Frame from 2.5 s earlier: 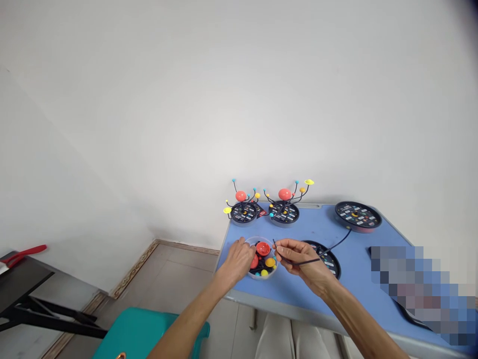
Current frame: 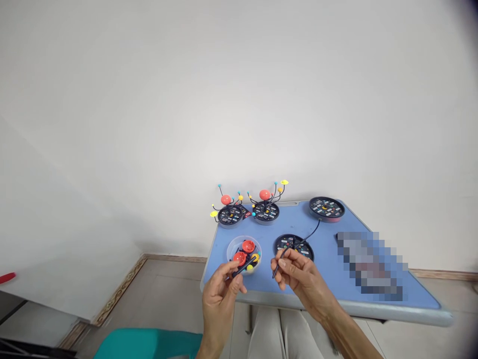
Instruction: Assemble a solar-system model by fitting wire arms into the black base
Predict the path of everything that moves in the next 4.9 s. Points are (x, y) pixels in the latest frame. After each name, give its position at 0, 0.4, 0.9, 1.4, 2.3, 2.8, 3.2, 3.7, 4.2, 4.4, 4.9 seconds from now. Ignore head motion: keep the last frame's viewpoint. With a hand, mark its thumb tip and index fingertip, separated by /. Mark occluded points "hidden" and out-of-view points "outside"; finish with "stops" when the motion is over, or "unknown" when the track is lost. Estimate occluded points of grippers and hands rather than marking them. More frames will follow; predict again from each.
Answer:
long curved black wire arm: (281, 259) (303, 261) (325, 264) (331, 267) (332, 264) (329, 265) (332, 267) (335, 270) (328, 267) (334, 264) (342, 273)
long straight black connector: (243, 266) (258, 284) (271, 271) (277, 274) (281, 278) (282, 277) (284, 279) (290, 280) (289, 276) (295, 273) (300, 276)
left hand: (240, 275)/(241, 266) (247, 286)/(251, 279) (265, 283)/(267, 273) (272, 287)/(275, 275) (275, 287)/(271, 276) (271, 282)/(271, 274) (272, 283)/(272, 275) (279, 282)/(282, 277) (280, 278)/(284, 279) (289, 280)/(290, 272) (293, 278)/(296, 273)
right hand: (280, 259)/(279, 262) (295, 261)/(294, 264) (314, 267)/(313, 270) (322, 269)/(318, 270) (320, 265)/(316, 271) (320, 265)/(316, 272) (320, 268)/(316, 273) (322, 271)/(319, 275) (316, 266)/(314, 271) (323, 264)/(320, 269) (327, 272)/(319, 268)

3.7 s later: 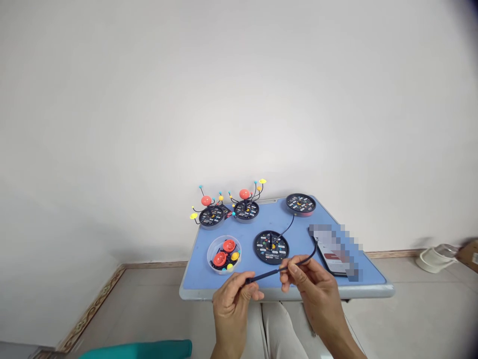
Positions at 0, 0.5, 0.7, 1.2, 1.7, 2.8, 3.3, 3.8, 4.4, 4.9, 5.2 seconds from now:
long curved black wire arm: (302, 261) (297, 259) (303, 256) (309, 263) (315, 260) (303, 263) (298, 250) stops
long straight black connector: (263, 275) (264, 271) (269, 268) (274, 269) (279, 236) (281, 246) (280, 245) stops
red plastic half sphere: (220, 258) (220, 258) (220, 258) (220, 258) (220, 258) (220, 258) (220, 258) (220, 258) (219, 254) (208, 242) (220, 251)
left hand: (253, 279)/(256, 274) (255, 275)/(260, 275) (263, 275)/(265, 267) (267, 273)/(270, 268) (269, 233)/(272, 225) (268, 236)/(274, 241) (266, 242)/(272, 236) (217, 262)/(214, 249) (219, 258)/(219, 256) (213, 241)/(214, 244) (217, 255)/(220, 248)
right hand: (291, 264)/(289, 268) (286, 259)/(285, 264) (292, 257)/(291, 262) (296, 264)/(291, 261) (283, 241)/(285, 241) (288, 253)/(284, 255) (275, 266)/(271, 267) (234, 247)/(230, 251) (232, 247)/(229, 252) (234, 239)/(233, 244) (238, 237)/(235, 242)

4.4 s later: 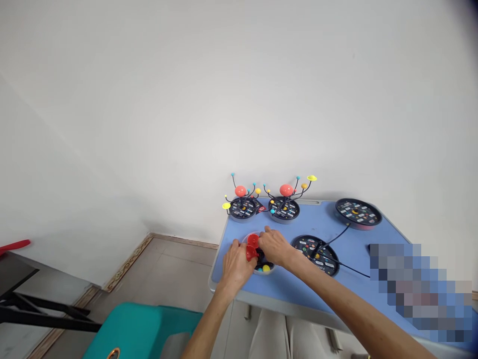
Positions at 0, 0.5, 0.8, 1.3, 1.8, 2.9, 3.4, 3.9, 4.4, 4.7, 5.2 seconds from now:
medium curved black wire arm: hidden (269, 238) (271, 237) (276, 230) (281, 228) (281, 255) (299, 258) (316, 272) (318, 275) (312, 272) (309, 273)
red plastic half sphere: (251, 252) (241, 238) (252, 249) stops
small black rod piece: hidden hidden hidden hidden (265, 230) (272, 257) (268, 246) hidden hidden hidden hidden
left hand: (251, 257)/(250, 254) (247, 238)/(245, 240) (250, 254)/(252, 246) (264, 247)/(267, 254) (262, 235)/(263, 239) (282, 263)/(277, 270) (263, 244)/(271, 244) (258, 233)/(261, 235) (248, 236)/(251, 240) (252, 235)/(257, 236) (250, 234)/(252, 239)
right hand: (266, 247)/(261, 251) (273, 241)/(272, 246) (277, 238)/(272, 244) (279, 230)/(275, 235) (284, 230)/(283, 238) (287, 267)/(270, 260) (301, 264)/(292, 267) (314, 274)/(306, 280) (316, 278)/(308, 283) (310, 275)/(303, 283) (306, 275)/(300, 283)

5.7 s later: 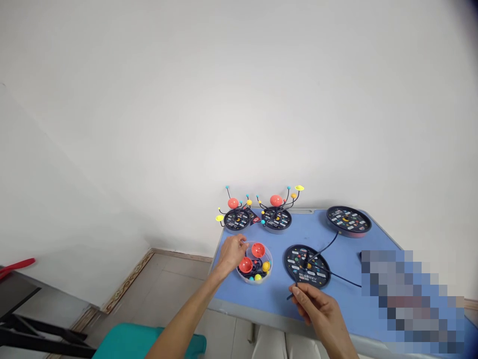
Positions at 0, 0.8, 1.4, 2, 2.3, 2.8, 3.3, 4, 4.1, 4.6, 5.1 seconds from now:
medium curved black wire arm: (297, 283) (288, 277) (286, 280) (297, 283) (295, 275) (303, 280) (313, 287) (323, 325) (323, 327) (314, 327) (396, 356)
medium straight black connector: hidden hidden hidden (249, 251) (251, 257) (252, 269) (274, 275) (299, 298) (303, 305) (299, 302) (303, 333)
red plastic half sphere: (245, 264) (251, 249) stops
left hand: (246, 245)/(247, 245) (252, 257)/(258, 246) unknown
right hand: (292, 286)/(288, 293) (285, 283)/(285, 292) (282, 284)/(280, 293) (293, 286)/(290, 294) (293, 278)/(289, 277) (297, 285)/(291, 282) (312, 292)/(304, 298) (325, 324)/(324, 342) (326, 327)/(326, 344) (319, 327)/(311, 338) (379, 357)/(358, 341)

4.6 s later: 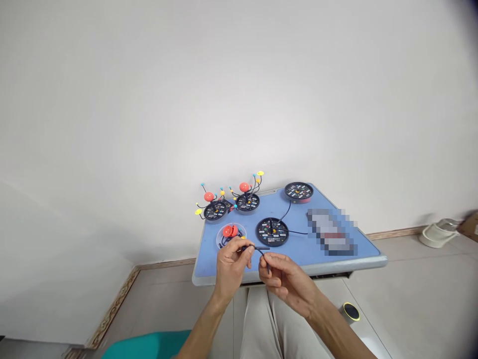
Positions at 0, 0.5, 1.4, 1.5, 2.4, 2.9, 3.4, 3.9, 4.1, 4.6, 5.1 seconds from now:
medium curved black wire arm: (264, 257) (304, 254) (298, 265) (298, 265) (296, 264) (293, 264) (291, 231) (271, 199) (268, 201) (265, 206) (266, 214)
medium straight black connector: (257, 248) (257, 263) (261, 275) (261, 275) (262, 273) (268, 277) (278, 250) (269, 215) (269, 216) (268, 221) (271, 225)
left hand: (254, 246)/(255, 248) (250, 269)/(254, 262) (247, 282)/(252, 270) (247, 281)/(253, 270) (248, 278)/(253, 269) (259, 284)/(262, 275) (281, 252)/(282, 243) (269, 221)/(270, 215) (270, 220)/(272, 216) (269, 223)/(272, 225) (271, 233)/(268, 227)
right hand: (266, 255)/(263, 265) (294, 257)/(289, 257) (292, 265)/(285, 272) (292, 266)/(285, 273) (292, 263)/(284, 273) (289, 263)/(284, 276) (281, 240)/(281, 250) (265, 209)/(273, 212) (266, 212)/(271, 214) (269, 218)/(272, 219) (270, 207)/(272, 213)

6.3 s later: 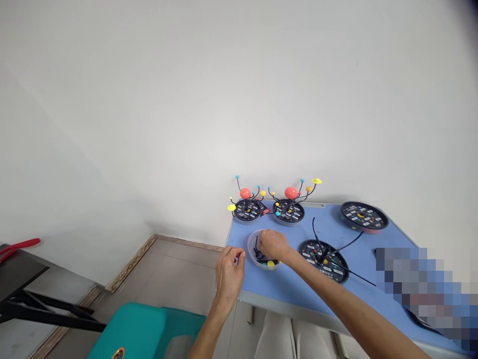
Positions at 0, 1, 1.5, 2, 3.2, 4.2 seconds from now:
short curved black wire arm: hidden (269, 235) (277, 235) (280, 231) (311, 278) (350, 285)
short black connector: hidden hidden hidden (261, 233) (286, 265) (315, 301)
left hand: (243, 252)/(247, 254) (256, 244)/(262, 250) (257, 245)/(265, 249) (261, 236)/(263, 237) (288, 266)/(295, 266) (308, 305)/(326, 299)
right hand: (262, 245)/(260, 244) (269, 235)/(268, 238) (278, 235)/(278, 238) (278, 230)/(279, 235) (315, 290)/(313, 298) (342, 291)/(332, 288)

